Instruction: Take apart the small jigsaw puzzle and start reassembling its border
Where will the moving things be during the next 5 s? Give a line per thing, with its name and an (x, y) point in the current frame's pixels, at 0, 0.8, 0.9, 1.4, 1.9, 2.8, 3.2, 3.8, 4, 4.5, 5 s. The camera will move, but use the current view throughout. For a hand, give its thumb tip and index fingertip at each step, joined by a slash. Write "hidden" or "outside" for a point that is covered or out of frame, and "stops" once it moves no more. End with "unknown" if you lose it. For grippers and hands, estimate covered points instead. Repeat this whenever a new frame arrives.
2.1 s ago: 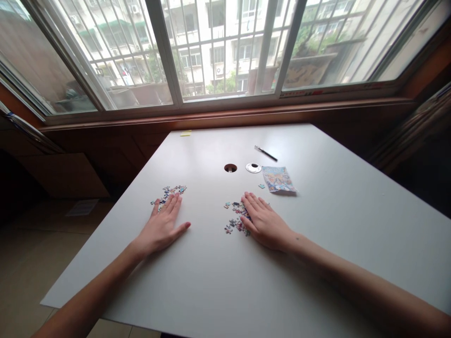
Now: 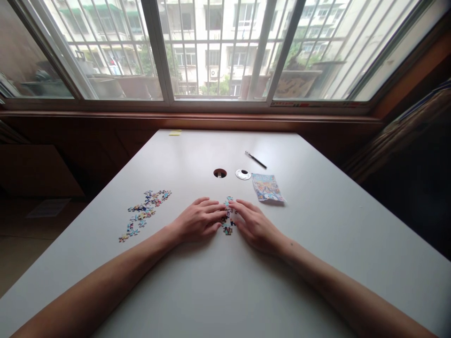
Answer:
batch of colorful jigsaw pieces: (228, 217) (212, 210) (212, 210) (212, 210) (219, 210) (220, 211) (218, 209) (212, 212) (212, 212) (212, 212) (221, 212)
left hand: (220, 224)/(229, 216) (225, 231)/(227, 233) (225, 235)/(228, 239) (217, 239)/(224, 240) (212, 231)/(225, 221) (213, 235)/(222, 233) (213, 237)/(228, 228) (187, 227)/(188, 224) (184, 222)/(185, 222) (194, 205)/(201, 202) (205, 216)/(211, 204)
right hand: (239, 220)/(229, 209) (237, 238)/(233, 238) (237, 237)/(236, 238) (239, 236)/(233, 234) (242, 225)/(234, 220) (251, 223)/(243, 221) (244, 232)/(234, 227) (242, 229)/(236, 223) (243, 229)/(235, 221) (243, 230)/(236, 220) (241, 218)/(237, 204)

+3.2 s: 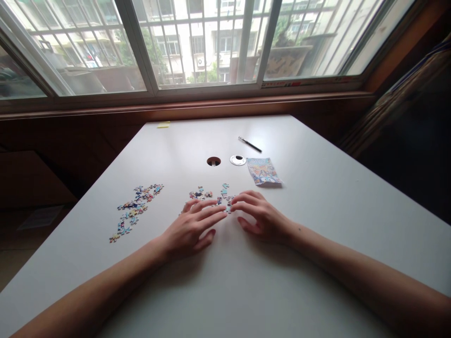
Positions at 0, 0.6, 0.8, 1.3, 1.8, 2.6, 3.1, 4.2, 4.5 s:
left hand: (210, 226)/(225, 215) (182, 219)/(183, 216) (179, 214)/(180, 213) (188, 196)/(195, 191) (200, 206)/(207, 193) (195, 200)/(202, 189) (194, 200)/(201, 191) (200, 238)/(210, 234) (197, 238)/(209, 233)
right hand: (242, 218)/(231, 214) (241, 215)/(234, 209) (241, 215)/(233, 207) (242, 215)/(233, 206) (239, 204)/(233, 190) (226, 189)/(219, 189) (219, 193)/(218, 193) (241, 191)/(238, 191) (243, 189)/(238, 188)

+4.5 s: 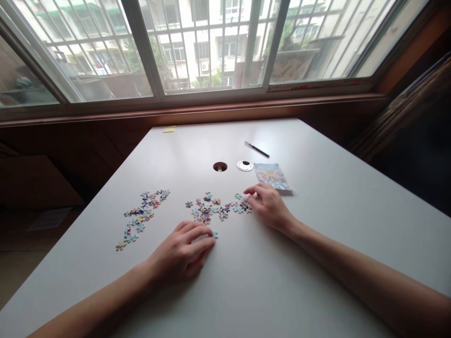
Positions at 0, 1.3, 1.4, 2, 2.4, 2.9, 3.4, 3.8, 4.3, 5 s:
blue patterned jigsaw piece: hidden hidden hidden (236, 213) (222, 234) (222, 234) (222, 235) (222, 235) (230, 219) hidden
right hand: (251, 197)/(246, 196) (241, 213)/(242, 211) (241, 213)/(242, 211) (241, 214)/(240, 213) (226, 236)/(226, 239) (225, 235)/(228, 242) (227, 237)/(226, 238) (226, 237)/(225, 236) (233, 217)/(231, 216) (241, 208)/(235, 209)

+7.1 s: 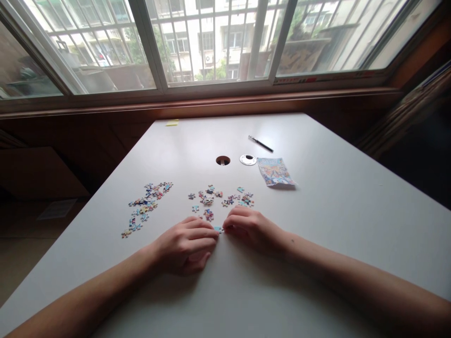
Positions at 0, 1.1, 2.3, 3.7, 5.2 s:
left hand: (206, 252)/(221, 249) (204, 255)/(220, 250) (196, 222)/(207, 209) (201, 225)/(216, 212) (191, 209)/(195, 208)
right hand: (228, 228)/(227, 234) (230, 228)/(230, 233) (234, 234)/(223, 221) (233, 232)/(222, 217) (234, 230)/(224, 216)

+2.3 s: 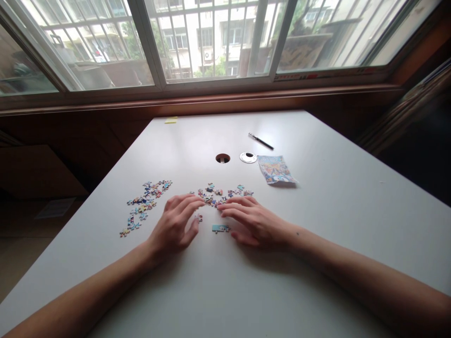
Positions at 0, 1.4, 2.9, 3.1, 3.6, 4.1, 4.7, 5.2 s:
light blue edge jigsaw piece: hidden hidden hidden (192, 207) (217, 223) (224, 224) (232, 229) (231, 229)
left hand: (196, 221)/(207, 207) (201, 224)/(216, 211) (191, 208)/(195, 206) (192, 207)/(194, 208) (211, 221)/(213, 221) (208, 224)/(215, 225) (212, 252)/(230, 245) (211, 254)/(230, 246)
right hand: (235, 233)/(223, 219) (233, 231)/(223, 215) (234, 229)/(225, 215) (236, 221)/(230, 213) (230, 230)/(228, 224) (230, 226)/(228, 223) (240, 230)/(240, 227) (240, 231)/(241, 228)

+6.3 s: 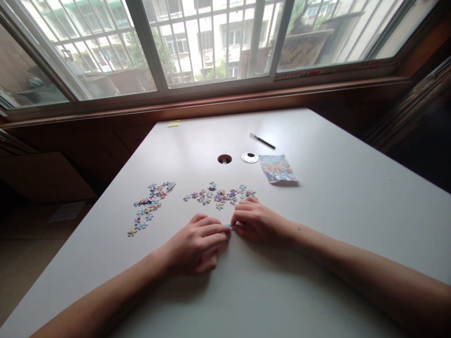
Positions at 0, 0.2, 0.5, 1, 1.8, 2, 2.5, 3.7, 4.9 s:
small blue jigsaw piece: hidden hidden hidden hidden hidden hidden (243, 197) (245, 199) (237, 222)
left hand: (213, 252)/(231, 243) (214, 252)/(231, 244) (198, 224)/(208, 226) (198, 214)/(200, 214) (208, 249)/(229, 236) (207, 248)/(228, 238) (206, 247)/(220, 243) (205, 248)/(221, 244) (208, 249)/(229, 232)
right hand: (237, 226)/(237, 228) (236, 226)/(237, 230) (237, 226)/(238, 231) (238, 220)/(238, 223) (250, 197)/(248, 195) (246, 201)/(248, 196) (248, 201)/(246, 196) (248, 201)/(247, 200) (241, 224)/(237, 226)

